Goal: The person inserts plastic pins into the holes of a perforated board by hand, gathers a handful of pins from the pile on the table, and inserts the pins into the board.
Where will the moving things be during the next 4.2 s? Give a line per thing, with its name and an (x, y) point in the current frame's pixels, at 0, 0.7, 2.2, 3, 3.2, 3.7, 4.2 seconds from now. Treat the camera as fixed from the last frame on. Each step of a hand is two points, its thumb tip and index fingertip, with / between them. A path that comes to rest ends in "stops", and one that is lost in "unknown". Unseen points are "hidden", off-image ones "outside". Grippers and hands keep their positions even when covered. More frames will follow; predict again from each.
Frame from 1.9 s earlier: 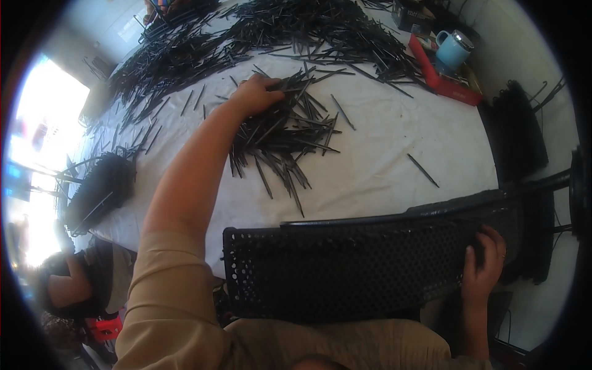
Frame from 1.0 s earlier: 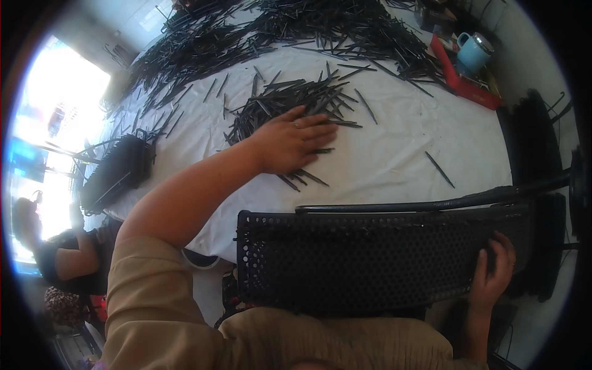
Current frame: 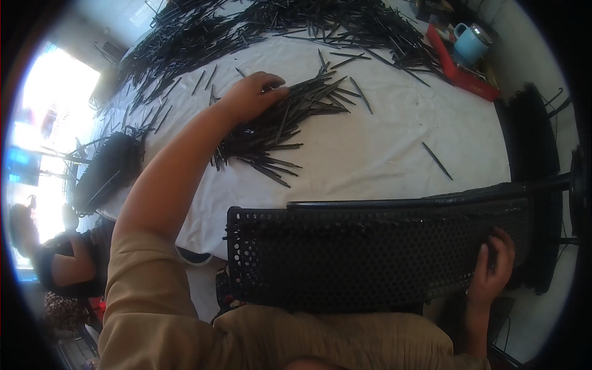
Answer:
bundle of black plastic pins: (287, 104) (307, 100) (171, 127) (117, 251) (105, 270) (120, 233) (166, 222)
left hand: (281, 99)/(280, 84) (282, 124)/(280, 101) (251, 78)/(249, 71) (186, 173)/(163, 166) (176, 172)/(150, 164) (187, 165)/(167, 156) (175, 157)/(176, 156)
right hand: (486, 248)/(493, 237) (489, 251)/(493, 239) (494, 246)/(497, 237) (498, 240)/(503, 230) (499, 241)/(504, 230) (500, 244)/(505, 235) (500, 245)/(516, 238)

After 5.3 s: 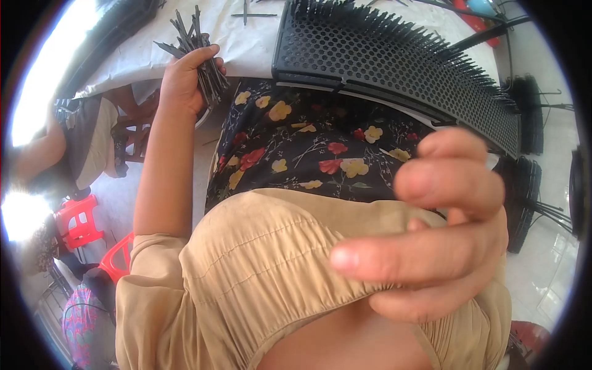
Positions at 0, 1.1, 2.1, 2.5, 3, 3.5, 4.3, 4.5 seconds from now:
bundle of black plastic pins: (203, 61) (244, 45) outside hidden (339, 66) (360, 91) (370, 99) (353, 111)
left hand: (212, 47)/(209, 40) (265, 37)/(260, 24) outside unknown
right hand: (386, 262)/(395, 275) (437, 208)/(426, 175) (304, 320)/(285, 289) unknown

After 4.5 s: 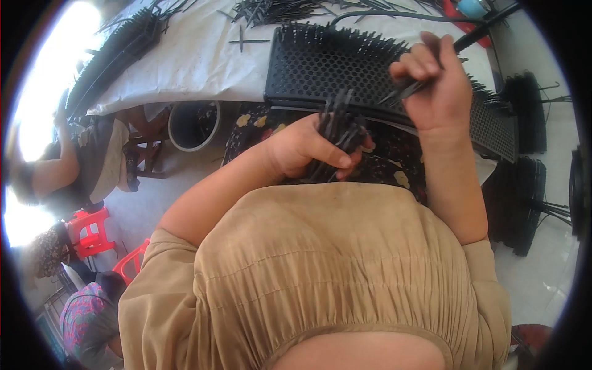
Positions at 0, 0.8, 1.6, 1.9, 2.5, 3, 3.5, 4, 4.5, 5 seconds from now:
bundle of black plastic pins: (337, 134) (340, 122) (340, 126) (294, 101) (285, 105) (249, 107) (252, 109) (247, 107) (251, 104) (259, 103)
single black plastic pin: hidden hidden hidden (336, 101) (317, 96) (299, 29) (286, 31) hidden hidden hidden
few black plastic pins: hidden hidden hidden hidden hidden hidden hidden hidden (282, 96) (297, 92)
left hand: (348, 164)/(366, 143) (355, 154)/(349, 116) (351, 163)/(358, 146) (312, 133)/(312, 112) (297, 125)/(288, 108) (272, 122)/(268, 112) (272, 124)/(269, 111) (270, 124)/(270, 107) (276, 120)/(274, 104) (282, 122)/(283, 108)
right hand: (442, 38)/(416, 34) (331, 135)/(353, 64) (321, 116)/(335, 97) (344, 99)/(361, 58) (323, 99)/(323, 80) (319, 25)/(319, 17) (298, 30)/(296, 22) (279, 77)/(276, 55) (280, 97)/(277, 80) (303, 76)/(301, 67)

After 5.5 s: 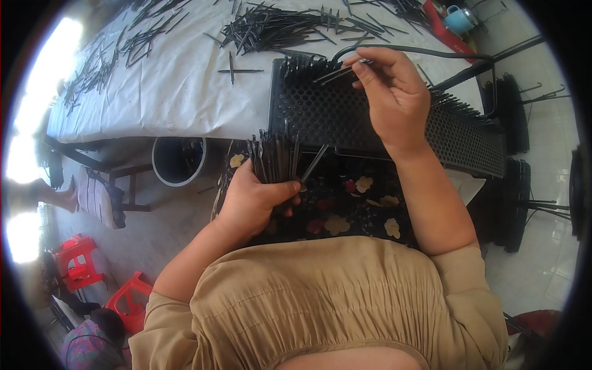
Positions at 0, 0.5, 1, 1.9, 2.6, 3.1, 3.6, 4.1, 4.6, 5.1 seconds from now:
bundle of black plastic pins: (275, 163) (274, 162) (265, 159) (264, 157) (281, 157) (281, 158) (280, 159) (279, 158) (281, 160) (287, 162)
few black plastic pins: (340, 72) (321, 68) (309, 65) hidden hidden hidden hidden hidden hidden hidden
few black plastic pins: hidden hidden hidden (298, 152) (361, 73) (354, 72) (352, 71) (338, 75) (335, 67) (342, 70)
left hand: (297, 183)/(291, 171) (297, 184)/(291, 172) (291, 182)/(284, 168) (292, 176)/(292, 152) (306, 182)/(300, 167) (305, 183)/(300, 164) (306, 183)/(299, 166) (305, 183)/(298, 166) (304, 179)/(298, 169) (308, 181)/(302, 171)
right hand: (357, 66)/(357, 53) (331, 61)/(330, 49) (320, 71)/(315, 56) (302, 156)/(298, 136) (372, 67)/(380, 58) (364, 62)/(372, 55) (360, 64)/(366, 58) (344, 71)/(349, 65) (339, 66)/(338, 54) (352, 73)/(343, 52)

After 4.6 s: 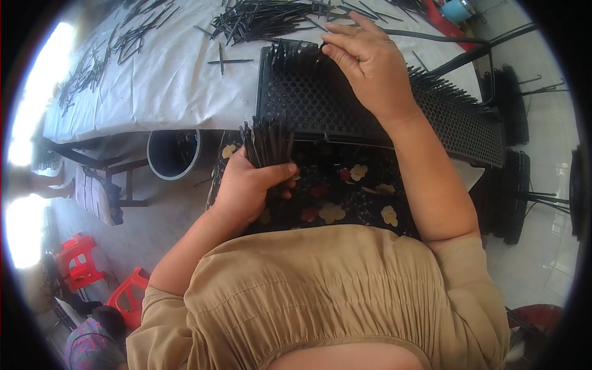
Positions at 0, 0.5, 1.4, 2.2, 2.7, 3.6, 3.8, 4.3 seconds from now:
bundle of black plastic pins: (269, 148) (276, 150) (284, 150) (286, 153) (287, 155) (290, 159) (297, 156) (292, 159)
few black plastic pins: hidden hidden hidden hidden hidden (324, 157) (336, 152) (335, 150)
left hand: (293, 167)/(287, 157) (297, 169)/(292, 159) (307, 170)/(304, 161) (317, 206)/(322, 178) (320, 185)/(320, 166) (317, 185)/(318, 168) (317, 184)/(320, 166) (314, 182)/(322, 161)
right hand: (326, 51)/(325, 38) (341, 57)/(330, 36) (371, 55)/(383, 40) (279, 201)/(268, 180) (312, 154)/(325, 107) (329, 155)/(325, 125) (333, 153)/(328, 123) (332, 147)/(325, 126)

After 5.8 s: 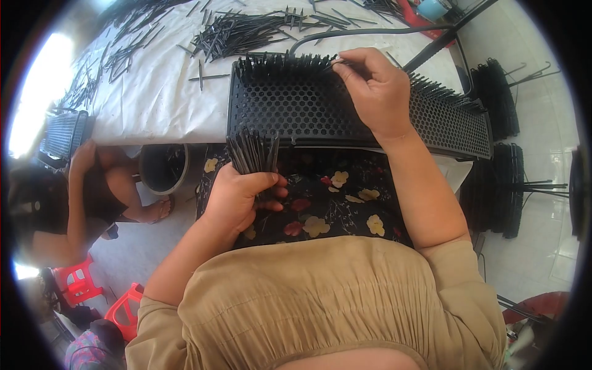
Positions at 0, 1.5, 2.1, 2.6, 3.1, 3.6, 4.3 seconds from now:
few black plastic pins: (333, 65) (321, 60) hidden hidden hidden hidden hidden
few black plastic pins: hidden hidden (289, 144) (355, 79) (364, 69) (353, 65) (341, 65)
left hand: (274, 175)/(275, 169) (276, 175)/(277, 170) (288, 170)/(290, 159) (278, 169)/(280, 163) (263, 164)/(285, 159) (274, 162)/(286, 153) (276, 168)/(283, 163)
right hand: (339, 66)/(342, 54) (329, 56)/(324, 45) (294, 145)/(288, 119) (367, 77)/(371, 68) (379, 66)/(381, 59) (365, 64)/(364, 56) (348, 64)/(348, 56)

